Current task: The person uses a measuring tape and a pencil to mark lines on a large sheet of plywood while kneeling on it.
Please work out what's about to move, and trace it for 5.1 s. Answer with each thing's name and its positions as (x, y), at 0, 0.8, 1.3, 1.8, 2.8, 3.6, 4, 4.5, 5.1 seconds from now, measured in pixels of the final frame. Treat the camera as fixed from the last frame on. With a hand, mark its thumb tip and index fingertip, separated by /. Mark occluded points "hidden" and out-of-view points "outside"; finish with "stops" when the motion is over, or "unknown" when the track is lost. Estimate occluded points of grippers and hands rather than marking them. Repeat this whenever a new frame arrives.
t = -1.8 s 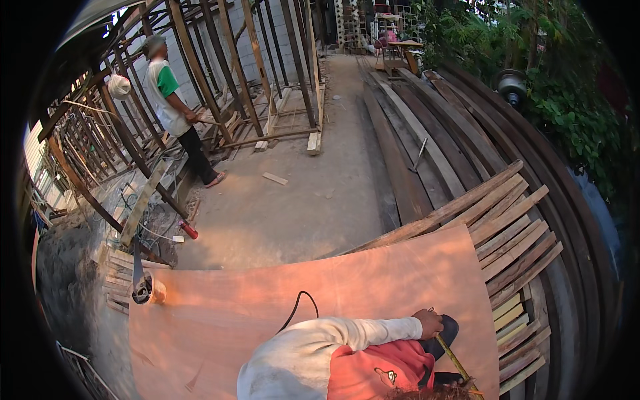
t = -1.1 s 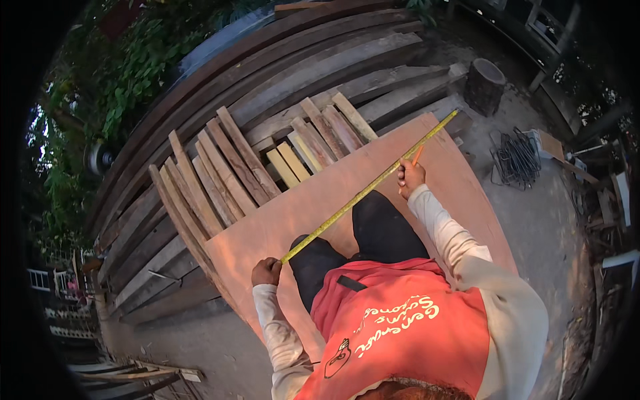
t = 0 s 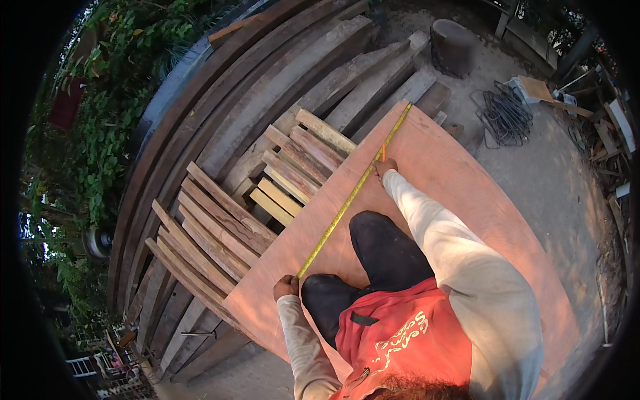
yellow tape measure with black case: (295, 281) (275, 289) (255, 287) (251, 285) (250, 290) (248, 292) (245, 295) stops
orange carpenter pencil: (384, 154) (430, 191) (446, 199) (419, 183) (401, 184) (369, 172) (377, 181) (379, 171) (377, 168)
left hand: (297, 277)/(294, 278) (275, 287)/(272, 287) (258, 285)/(255, 286) (252, 282)/(251, 283) (252, 289)/(250, 288) (250, 291)/(249, 292) (247, 292)/(247, 294) stops
right hand: (374, 162)/(377, 166) (419, 183)/(418, 186) (438, 198)/(436, 204) (409, 175)/(404, 182) (401, 170)/(390, 183) (367, 165)/(364, 168) (378, 168)/(371, 180) (369, 171)/(366, 172) (363, 172)/(363, 174)

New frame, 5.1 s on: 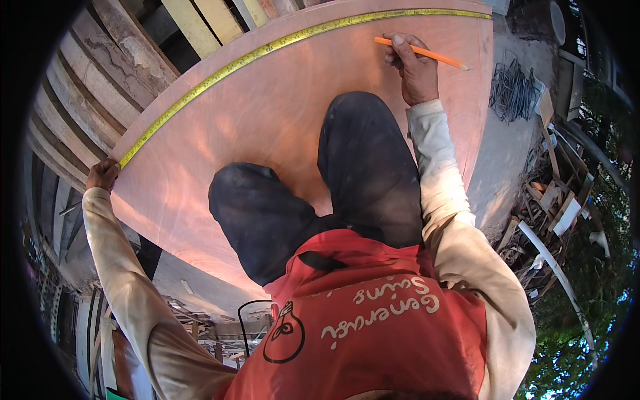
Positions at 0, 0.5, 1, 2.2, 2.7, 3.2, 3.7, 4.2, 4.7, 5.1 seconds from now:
yellow tape measure with black case: (114, 168) (112, 173) (111, 177) (191, 99) (204, 81) (204, 81) (206, 82) (196, 90) (189, 96) (189, 97)
orange carpenter pencil: (422, 52) (433, 71) (448, 53) (397, 16) (396, 4) (395, 4) (392, 6) (449, 13) (489, 39) (478, 31)
left hand: (115, 165)/(116, 168) (115, 167)/(116, 172) (113, 172)/(115, 175) (188, 100)/(180, 107) (207, 78)/(192, 87) (211, 79)/(190, 91) (207, 79)/(188, 93) (206, 83)/(188, 98) (196, 88)/(182, 103) (199, 87)/(182, 102)
right hand: (397, 39)/(389, 37) (436, 58)/(421, 40) (454, 39)/(429, 28) (376, 8)/outside (373, 5)/outside (369, 8)/outside (368, 9)/outside outside (466, 11)/(463, 9) (443, 9)/(444, 8)

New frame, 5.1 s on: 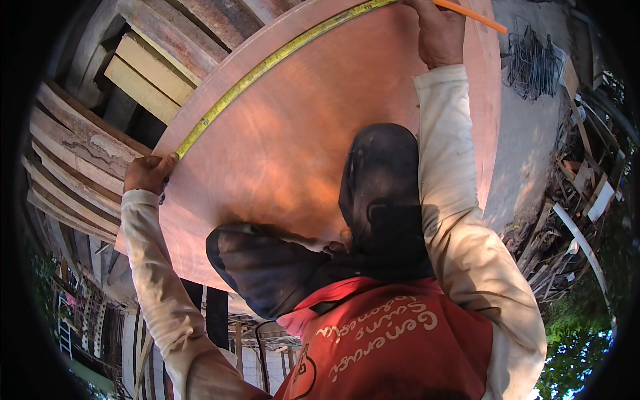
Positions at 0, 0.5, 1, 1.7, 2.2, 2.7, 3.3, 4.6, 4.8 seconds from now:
orange carpenter pencil: (466, 12) (375, 13) hidden hidden hidden hidden hidden (404, 1) (406, 2)
right hand: outside (329, 20)/(327, 15) (325, 21)/(323, 16) (320, 23)/(321, 18) (318, 24)/(319, 19) stops

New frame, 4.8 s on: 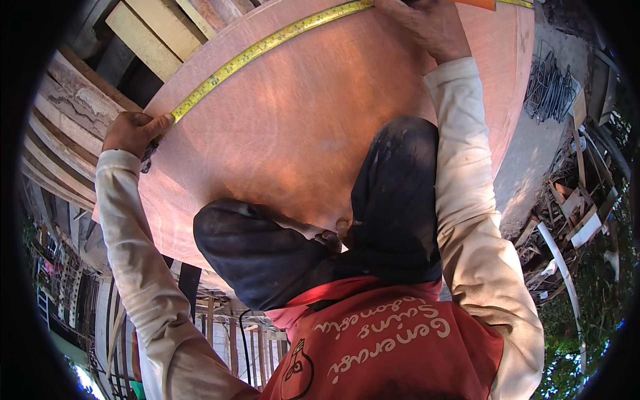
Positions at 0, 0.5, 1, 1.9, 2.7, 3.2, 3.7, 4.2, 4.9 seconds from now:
yellow tape measure with black case: (154, 139) (155, 140) (154, 141) (187, 177) (302, 252) (345, 136) (355, 59) (353, 30) (312, 32)
orange carpenter pencil: (474, 3) (472, 1) (447, 0) (473, 97) (283, 224) (314, 141) (327, 65) (321, 40) (331, 6)
left hand: (171, 118)/(155, 131) (169, 119)/(154, 131) (171, 120)/(155, 132) (210, 138)/(203, 146) (196, 208)/(195, 193) (160, 168)/(161, 164) (157, 127)/(159, 125) (162, 135)/(164, 132) (130, 153)/(120, 151)
right hand: outside outside outside (461, 70)/(444, 58) (294, 242)/(280, 210) (329, 160)/(312, 123) (339, 82)/(322, 51) (336, 51)/(315, 26) (355, 15)/outside

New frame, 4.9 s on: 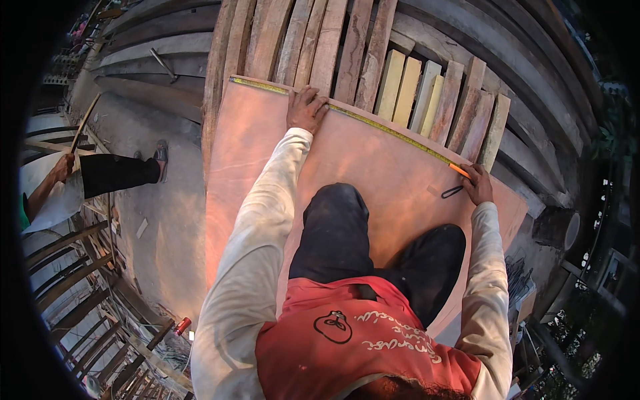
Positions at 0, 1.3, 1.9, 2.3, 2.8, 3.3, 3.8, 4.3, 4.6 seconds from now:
orange carpenter pencil: (461, 171) (394, 148) (388, 147) (387, 146) (388, 146) stops
right hand: (465, 180)/(464, 166) (372, 134)/(378, 131) (373, 130)/(374, 125) stops

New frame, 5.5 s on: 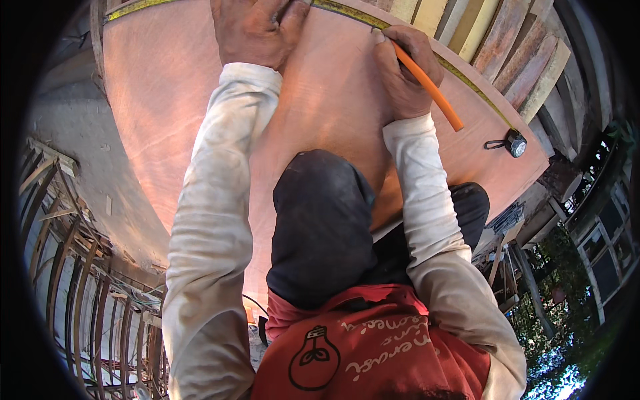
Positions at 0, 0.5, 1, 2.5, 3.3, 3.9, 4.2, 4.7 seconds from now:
yellow tape measure with black case: (515, 143) (513, 144) (443, 228) (249, 360) (288, 316) (272, 326) (265, 316) (308, 291)
orange carpenter pencil: (424, 80) (510, 154) (459, 214) (421, 140) (428, 141) (427, 132) (430, 113) hidden
left hand: (302, 0)/outside (295, 10)/outside (283, 153)/(269, 135) (235, 371)/(235, 359) (265, 311)/(269, 303) (253, 316)/(250, 306) (253, 313)/(252, 308) (300, 286)/(306, 282)
right hand: (383, 42)/(388, 36) (495, 132)/(515, 117) (438, 215)/(434, 191) (412, 134)/(428, 116) (417, 132)/(434, 117) (423, 118)/(438, 102) (429, 106)/(433, 87) (319, 165)/(319, 156)

